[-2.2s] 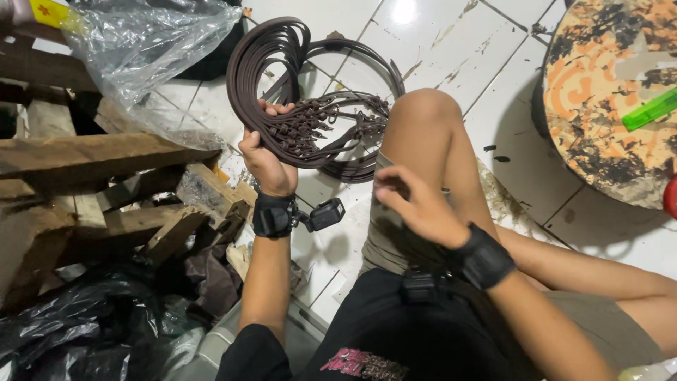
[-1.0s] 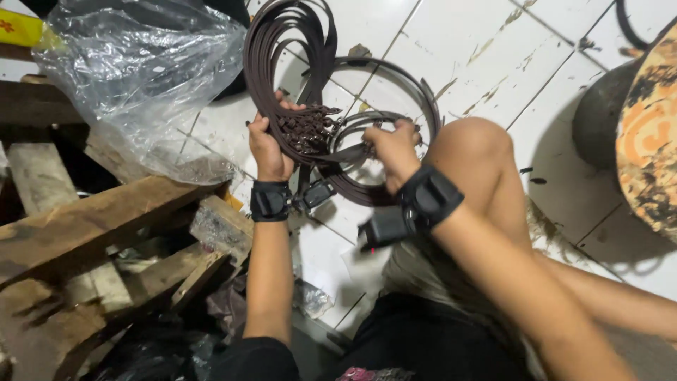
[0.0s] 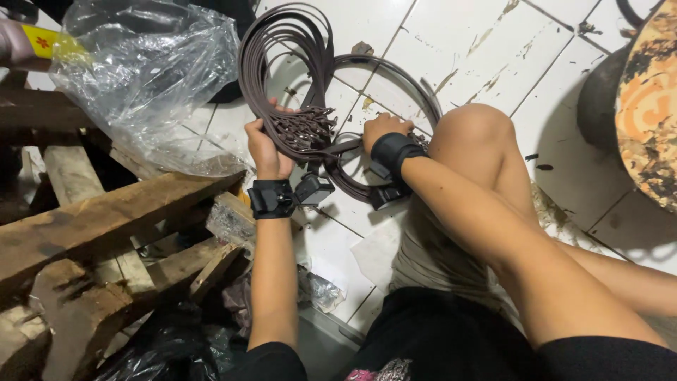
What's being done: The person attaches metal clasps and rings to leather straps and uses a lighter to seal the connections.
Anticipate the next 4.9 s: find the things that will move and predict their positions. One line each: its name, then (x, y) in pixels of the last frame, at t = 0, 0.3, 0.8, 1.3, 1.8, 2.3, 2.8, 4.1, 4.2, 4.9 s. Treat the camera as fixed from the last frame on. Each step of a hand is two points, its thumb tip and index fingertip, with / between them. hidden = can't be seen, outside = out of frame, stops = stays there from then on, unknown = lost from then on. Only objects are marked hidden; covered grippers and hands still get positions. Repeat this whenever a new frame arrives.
bundle of brown leather straps with clasps: (259, 87) (232, 90) (312, 118) (383, 146) (384, 135) (403, 150) (393, 147) (438, 226) (446, 232) (448, 220)
left hand: (259, 118)/(277, 99) (229, 115)/(245, 97) (342, 158)/(363, 145) (428, 185)/(451, 175) (460, 209)/(482, 182) (420, 194)/(410, 163) (527, 283)/(580, 234) (405, 181)/(418, 160) (407, 204)/(436, 167) outside
right hand: (372, 133)/(375, 127) (365, 160)/(369, 150) (514, 249)/(500, 221) (546, 283)/(579, 215) (499, 258)/(504, 191) (597, 278)/(589, 227) (538, 283)/(554, 228) outside outside outside

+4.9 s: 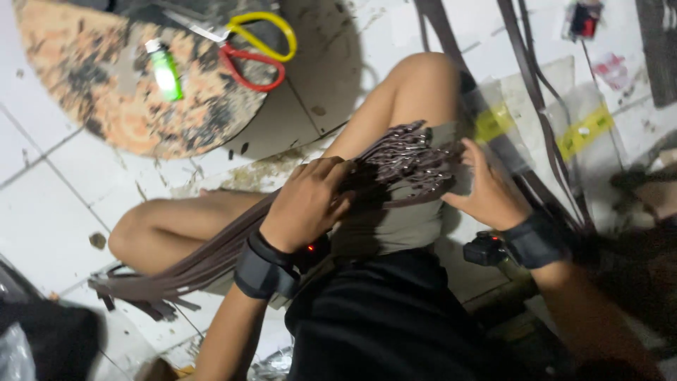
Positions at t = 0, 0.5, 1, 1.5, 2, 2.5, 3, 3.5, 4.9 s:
single brown leather strap with metal clasp: hidden (485, 190) (330, 182) (237, 189) (149, 197) (161, 204) (235, 197) (255, 176) (241, 179)
green lighter: (165, 72) (165, 72) (165, 72) (165, 72) (180, 63) (226, 99) (308, 139) (320, 151) (312, 171)
left hand: (350, 198)/(351, 167) (419, 193)/(423, 169) (259, 184)/(261, 186) (248, 211)/(234, 191) (155, 214)/(150, 203) (168, 218)/(165, 213) (233, 212)/(240, 203) (249, 189)/(257, 181) (240, 192)/(241, 184)
right hand: (444, 200)/(462, 146) (492, 197)/(494, 180) (373, 184)/(377, 170) (246, 190)/(252, 179) (150, 110)/(134, 72) (188, 133)/(176, 100) (260, 170)/(262, 168) (290, 136)/(280, 149) (271, 187)/(285, 184)

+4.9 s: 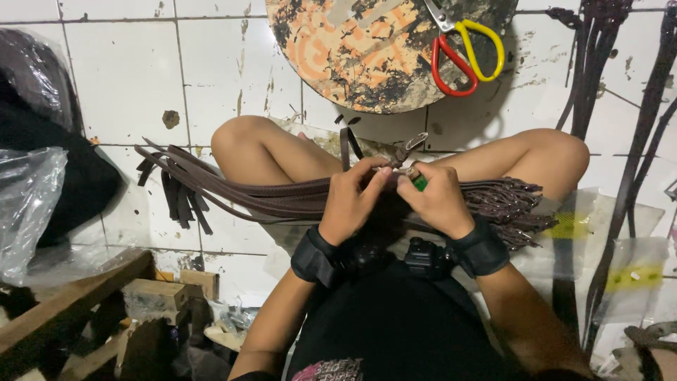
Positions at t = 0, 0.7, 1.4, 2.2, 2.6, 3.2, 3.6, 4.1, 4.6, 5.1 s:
single brown leather strap with metal clasp: (394, 160) (394, 160) (397, 164) (377, 149) (377, 147) (372, 149) (367, 149) (358, 146) (371, 148) (384, 152)
green lighter: (418, 180) (418, 181) (417, 183) (423, 172) (435, 177) (435, 179) (449, 187) (431, 157) (417, 169) (410, 174)
left hand: (388, 171)/(386, 163) (387, 170)/(386, 164) (390, 172)/(388, 165) (369, 158)/(370, 152) (369, 156)/(371, 150) (363, 159)/(365, 154) (359, 159)/(361, 152) (349, 157)/(352, 150) (364, 158)/(366, 150) (374, 162)/(376, 154)
right hand: (400, 179)/(407, 182) (399, 181)/(408, 181) (398, 182)/(405, 182) (426, 161)/(417, 156) (446, 159)/(424, 165) (429, 159)/(418, 162) (437, 167)/(428, 173) (425, 145)/(411, 140) (416, 150)/(405, 168) (413, 154)/(397, 174)

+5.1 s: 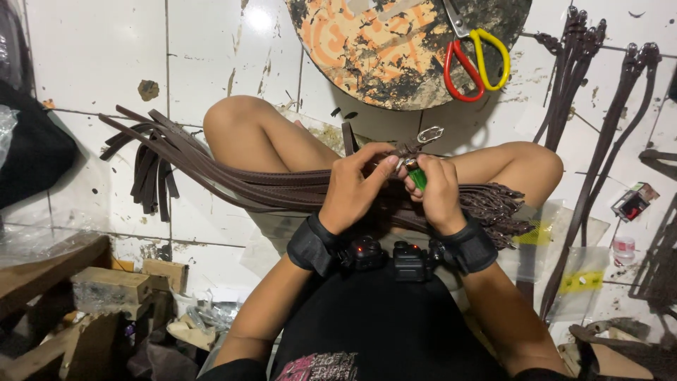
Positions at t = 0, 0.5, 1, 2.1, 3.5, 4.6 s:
single brown leather strap with metal clasp: (403, 151) (406, 153) (406, 154) (404, 157) (407, 159) (404, 169)
green lighter: (417, 176) (417, 176) (415, 175) (421, 173) (426, 171) (451, 158)
left hand: (393, 160)/(393, 152) (395, 161)/(396, 153) (393, 161)/(395, 153) (392, 164)/(394, 157) (394, 166)/(396, 162) (389, 171)/(398, 188)
right hand: (424, 155)/(406, 174) (425, 156)/(408, 174) (423, 157)/(408, 174) (430, 153)/(413, 173) (434, 151)/(420, 172) (440, 157)/(430, 145)

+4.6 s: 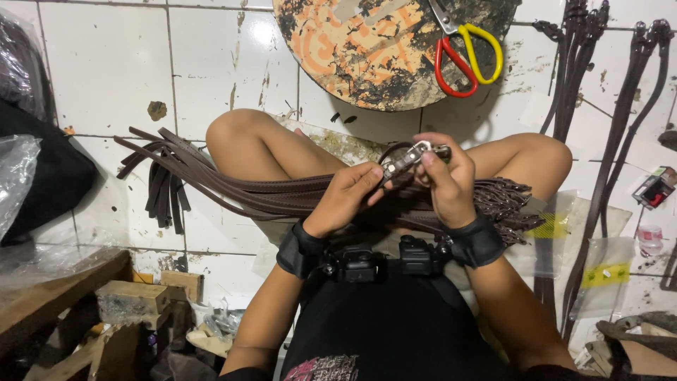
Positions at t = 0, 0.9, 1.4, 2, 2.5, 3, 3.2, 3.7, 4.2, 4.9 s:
single brown leather strap with metal clasp: (394, 168) (406, 159) (406, 168) (419, 160) (403, 157) (388, 158) stops
green lighter: (440, 155) (496, 138) (435, 162) (433, 168) (428, 177) (423, 185) (419, 186) (415, 186) (415, 188) (411, 179)
left hand: (379, 171)/(390, 187) (394, 187)/(399, 167) (397, 186)/(402, 166) (403, 195)/(407, 175) (401, 197)/(404, 160) (397, 190)/(396, 168) (397, 190)/(397, 168) (396, 190)/(396, 167) (396, 190)/(394, 166) (390, 184)/(386, 162)
right hand: (428, 155)/(418, 143) (470, 130)/(479, 107) (415, 161)/(414, 155) (412, 170)/(404, 161) (417, 159)/(406, 142) (431, 169)/(418, 182) (428, 170)/(413, 178) (422, 169)/(411, 177) (419, 170)/(409, 178) (417, 174)/(409, 174)

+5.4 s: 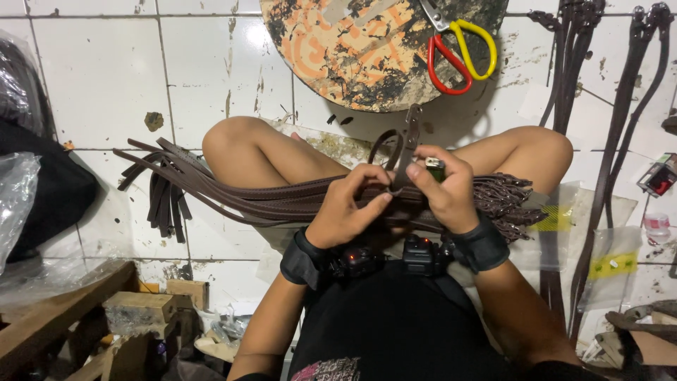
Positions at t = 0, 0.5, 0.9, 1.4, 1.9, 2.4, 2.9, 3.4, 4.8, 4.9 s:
green lighter: (435, 168) (420, 188) (432, 172) (437, 159) (407, 179) (406, 182) (404, 182) (402, 182) (422, 178) (420, 182)
left hand: (386, 198)/(385, 179) (388, 183)/(392, 171) (384, 180)/(392, 166) (395, 196)/(396, 179) (386, 179)/(389, 166) (388, 182)/(390, 168) (388, 182)/(390, 169) (387, 182)/(390, 168) (385, 174)/(396, 176) (387, 177)/(398, 170)
right hand: (412, 170)/(410, 157) (398, 189)/(398, 182) (410, 171)/(407, 160) (427, 160)/(412, 160) (415, 163)/(405, 175) (414, 163)/(403, 168) (413, 165)/(406, 168) (411, 167)/(405, 169) (397, 179)/(403, 168) (398, 180)/(405, 168)

